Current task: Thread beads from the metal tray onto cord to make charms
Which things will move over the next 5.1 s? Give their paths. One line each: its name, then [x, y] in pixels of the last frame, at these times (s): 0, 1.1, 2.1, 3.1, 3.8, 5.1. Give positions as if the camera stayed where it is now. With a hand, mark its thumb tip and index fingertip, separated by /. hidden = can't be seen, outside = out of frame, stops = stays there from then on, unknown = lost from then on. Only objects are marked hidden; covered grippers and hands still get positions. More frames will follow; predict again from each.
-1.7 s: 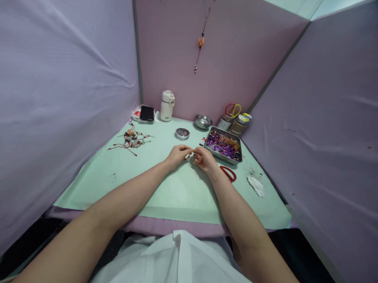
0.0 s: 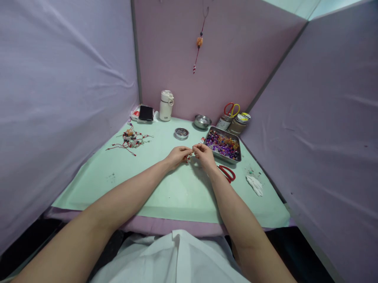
right hand: [193, 147]/[194, 147] [191, 149]/[193, 150] [187, 153]/[187, 155] [192, 148]/[192, 150] stops

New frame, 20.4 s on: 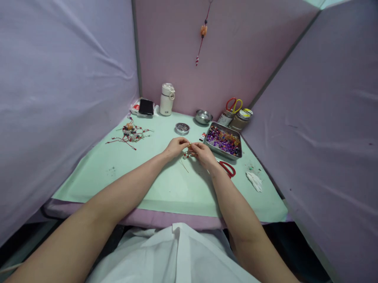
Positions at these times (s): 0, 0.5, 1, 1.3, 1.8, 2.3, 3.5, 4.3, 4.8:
left hand: [189, 144]/[190, 145] [190, 143]/[191, 143] [191, 142]/[191, 143] [191, 141]/[191, 142] [190, 140]/[190, 141] [186, 137]/[185, 139] [192, 161]/[192, 162] [183, 145]/[183, 140] [192, 146]/[192, 148]
right hand: [191, 144]/[191, 146] [191, 143]/[192, 146] [191, 144]/[193, 146] [191, 143]/[193, 145] [193, 140]/[192, 142] [196, 140]/[192, 140] [199, 148]/[198, 146] [198, 145]/[197, 143] [195, 144]/[195, 142]

